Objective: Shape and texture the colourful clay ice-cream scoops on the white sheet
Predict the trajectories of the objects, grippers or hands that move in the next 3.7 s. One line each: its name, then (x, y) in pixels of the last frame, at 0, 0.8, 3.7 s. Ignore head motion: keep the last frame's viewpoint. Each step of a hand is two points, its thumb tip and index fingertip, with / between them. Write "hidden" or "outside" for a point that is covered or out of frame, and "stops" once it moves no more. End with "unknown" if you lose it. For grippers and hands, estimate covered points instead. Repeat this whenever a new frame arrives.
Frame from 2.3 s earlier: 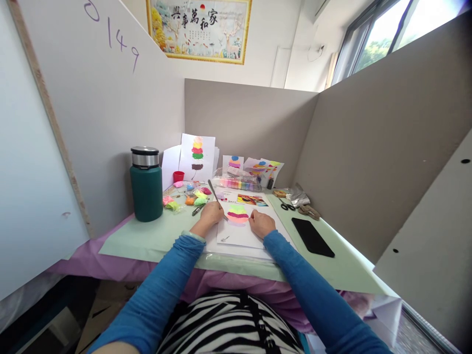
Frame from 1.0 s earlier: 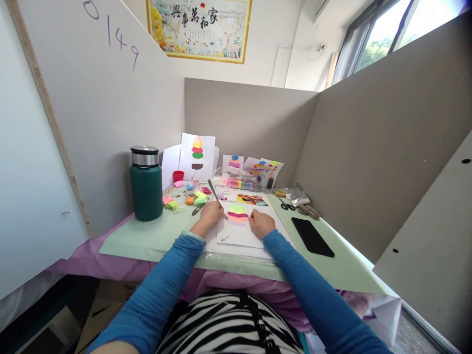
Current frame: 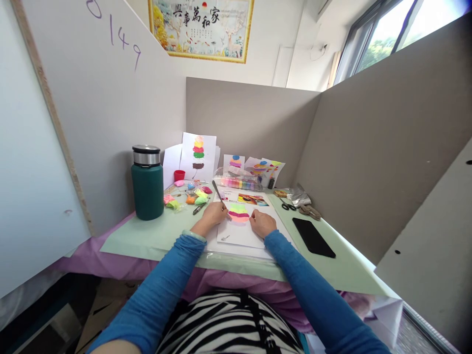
left hand: (225, 210)/(225, 215) (224, 211)/(224, 216) (218, 210)/(218, 207)

